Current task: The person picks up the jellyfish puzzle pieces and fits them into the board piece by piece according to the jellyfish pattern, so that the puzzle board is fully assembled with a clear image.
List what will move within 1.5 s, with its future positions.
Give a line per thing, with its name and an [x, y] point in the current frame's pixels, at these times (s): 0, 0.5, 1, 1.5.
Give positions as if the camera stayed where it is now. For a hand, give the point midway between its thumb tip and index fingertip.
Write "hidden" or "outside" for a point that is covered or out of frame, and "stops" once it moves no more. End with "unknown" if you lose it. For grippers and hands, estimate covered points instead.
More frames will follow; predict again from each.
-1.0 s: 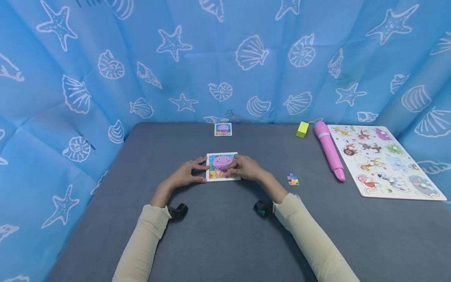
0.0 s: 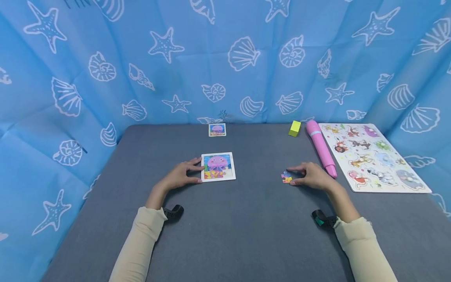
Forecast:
small blue, pink and yellow jigsaw piece: [286, 178] [286, 175] [247, 170] [228, 171]
right hand: [293, 177] [291, 177] [255, 171] [235, 173]

